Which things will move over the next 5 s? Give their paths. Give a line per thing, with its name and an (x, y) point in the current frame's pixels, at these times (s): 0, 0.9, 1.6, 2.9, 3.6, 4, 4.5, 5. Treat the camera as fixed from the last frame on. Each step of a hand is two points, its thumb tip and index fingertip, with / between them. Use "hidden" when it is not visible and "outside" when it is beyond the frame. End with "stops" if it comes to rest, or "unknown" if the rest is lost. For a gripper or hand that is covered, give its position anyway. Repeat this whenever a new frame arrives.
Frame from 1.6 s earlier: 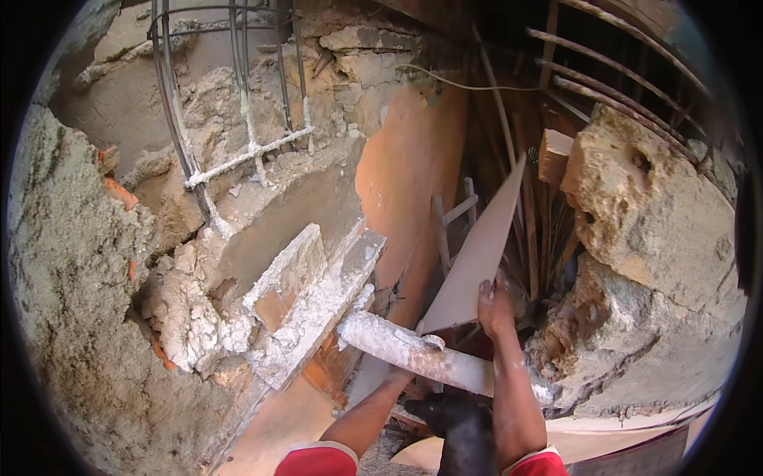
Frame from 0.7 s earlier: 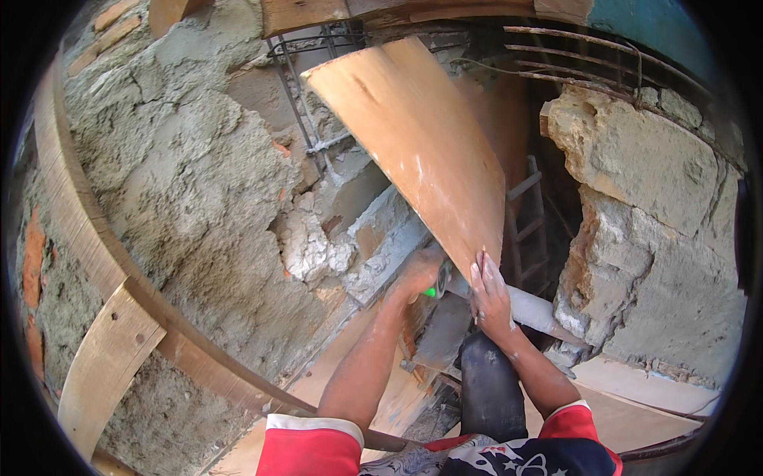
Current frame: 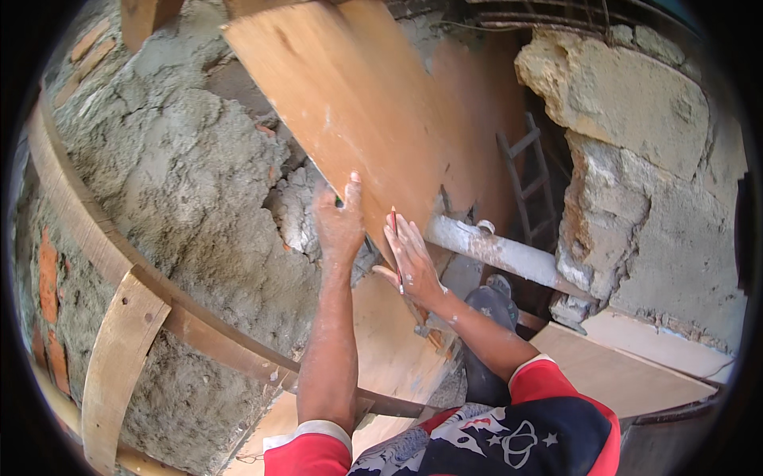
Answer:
small plywood sheet: (352, 113) (265, 176) (473, 117) (313, 201) (330, 197) (345, 174) (345, 130) (325, 160)
green and grey tape measure: (339, 202) hidden (320, 394) hidden hidden hidden hidden (208, 207)
left hand: (355, 178)/(351, 179) (290, 352)/(296, 347) (371, 402)/(347, 357) (335, 329)/(321, 314) (342, 348)/(338, 321) (339, 287)/(337, 269) (286, 197)/(267, 193) (225, 185)/(221, 178)
right hand: (380, 266)/(389, 226) (421, 240)/(435, 237) (415, 229)/(399, 233) (407, 184)/(408, 184) (442, 219)/(441, 216) (460, 206)/(457, 201) (426, 187)/(428, 181) (415, 190)/(420, 183)

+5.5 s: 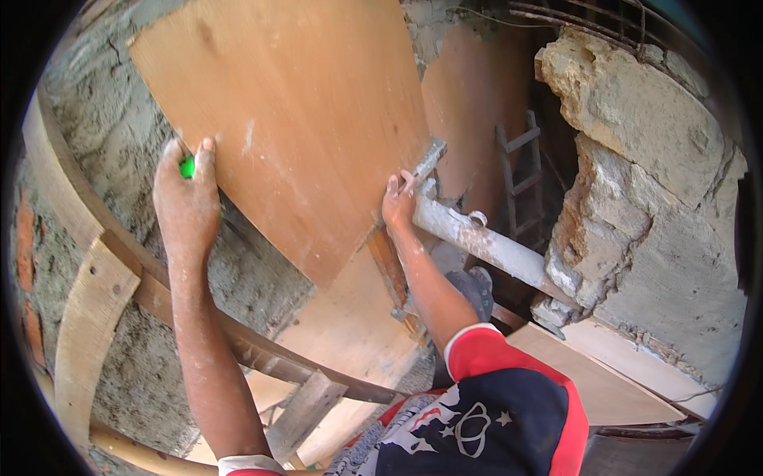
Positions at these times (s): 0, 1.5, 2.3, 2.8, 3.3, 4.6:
small plywood sheet: (310, 119) (301, 106) (323, 93) (312, 98) (328, 96) (342, 88)
green and grey tape measure: (187, 168) (201, 194) (232, 190) (230, 183) (234, 167) (248, 172)
left hand: (205, 141)/(198, 157) (204, 141)/(207, 132) (227, 125)/(238, 121) (227, 123)/(240, 131) (239, 108)/(246, 117) (254, 109)/(253, 126)
right hand: (391, 178)/(405, 173) (366, 209)/(388, 200) (372, 203)/(393, 197) (375, 204)/(395, 195) (369, 203)/(392, 196) (357, 193)/(380, 178)

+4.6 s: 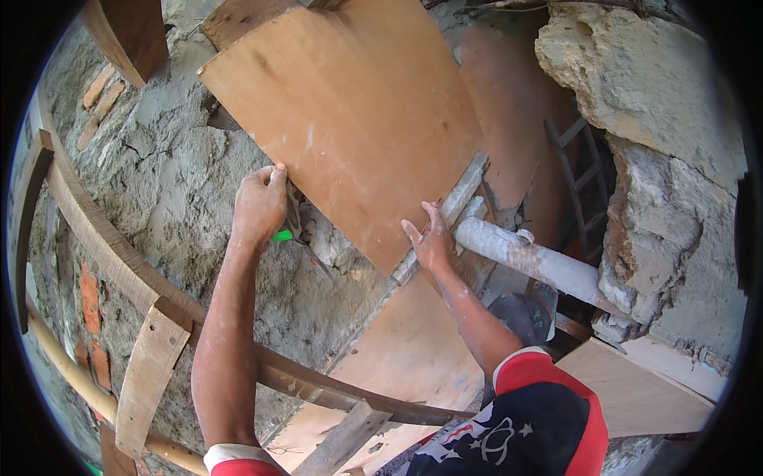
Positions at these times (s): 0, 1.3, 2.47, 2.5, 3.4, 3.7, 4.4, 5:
small plywood sheet: (364, 125) (362, 121) (357, 117) (357, 117) (364, 114) (390, 117) (424, 91) (422, 76)
green and grey tape measure: (287, 224) (294, 226) (288, 229) (288, 230) (302, 230) (338, 217) (407, 201) (449, 245)
left hand: (279, 168)/(285, 180) (285, 170)/(291, 183) (280, 171)/(289, 191) (280, 172)/(288, 191) (297, 167)/(304, 184) (335, 164)/(339, 182) (404, 190)/(394, 172) (450, 239)/(435, 211)
right hand: (403, 223)/(425, 204) (407, 225)/(427, 204) (406, 228)/(426, 205) (406, 228)/(426, 205) (431, 214)/(445, 203) (467, 203)/(478, 200) (513, 190)/(516, 186) (522, 194)/(525, 186)

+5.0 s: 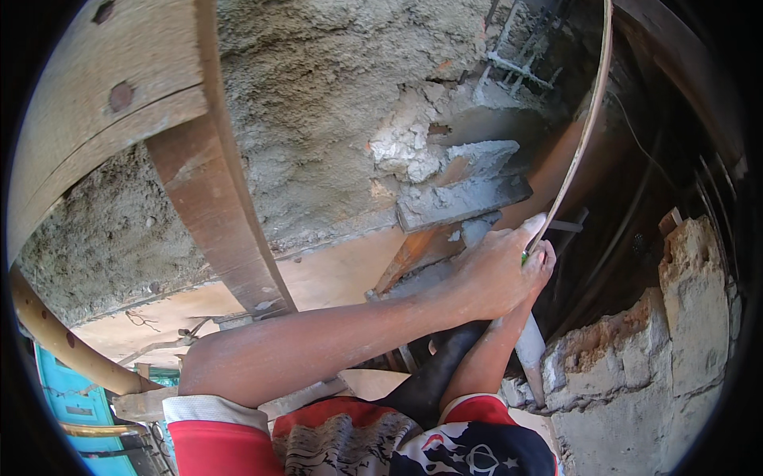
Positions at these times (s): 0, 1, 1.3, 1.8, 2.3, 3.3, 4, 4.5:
small plywood sheet: (590, 119) (577, 153) (561, 148) (554, 139) (554, 172) (594, 195) (492, 183) (510, 196)
green and grey tape measure: (525, 256) (421, 350) (424, 336) (423, 318) (420, 339) (436, 342) (414, 381) (409, 403)
red pencil: hidden hidden hidden hidden hidden hidden (487, 341) (442, 417)
left hand: (539, 257)/(531, 218) (437, 355)/(442, 334) (445, 343)/(447, 319) (452, 324)/(449, 298) (443, 347)/(443, 326) (460, 377)/(471, 301) (434, 390)/(447, 361) (435, 412)/(431, 389)
right hand: (538, 247)/(540, 242) (542, 241)/(541, 238) (527, 238)/(527, 236) (517, 242)/(517, 238) (509, 255)/(507, 251) (495, 304)/(493, 299) (481, 327)/(482, 326) (412, 414)/(449, 403)

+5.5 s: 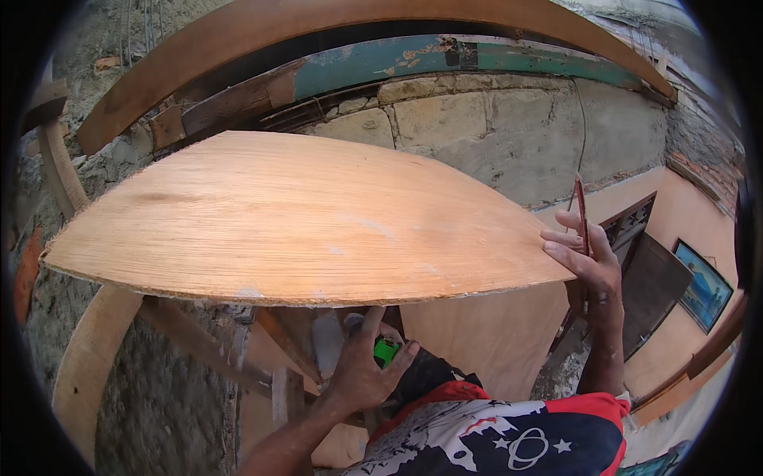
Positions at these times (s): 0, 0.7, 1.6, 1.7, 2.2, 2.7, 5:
small plywood sheet: (316, 220) (389, 97) (405, 35) (408, 35) (413, 35) hidden hidden
green and grey tape measure: (386, 350) (392, 356) (380, 347) (377, 348) (376, 346) (364, 345) (340, 345)
red pencil: (583, 220) (590, 90) (520, 29) (517, 21) (522, 23) hidden hidden
left hand: (415, 348)/(384, 297) (419, 355)/(401, 307) (404, 344)/(388, 303) (403, 343)/(386, 303) (400, 342)/(381, 302) (358, 309)/(353, 294) (310, 304)/(336, 307)
right hand: (557, 261)/(548, 247) (583, 128)/(565, 112) (523, 50)/(510, 41) (521, 45)/(509, 36) (516, 45)/(512, 35) (531, 45)/(520, 25) unknown

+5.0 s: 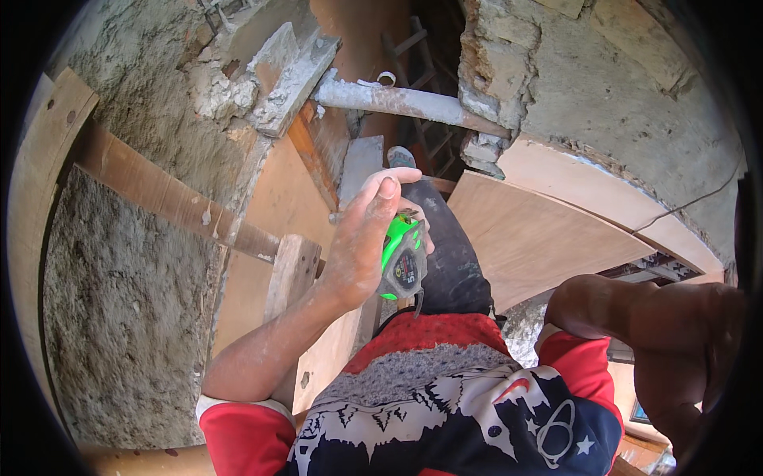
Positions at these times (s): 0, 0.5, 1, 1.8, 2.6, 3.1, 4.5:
green and grey tape measure: (403, 256) (405, 260) (404, 243) (439, 227) (496, 334) (495, 241) outside
left hand: (385, 177)/(416, 181) (396, 180)/(424, 182) (374, 181)/(406, 163) (416, 197)/(401, 147) (425, 215)/(408, 169) (433, 245)/(434, 215) outside

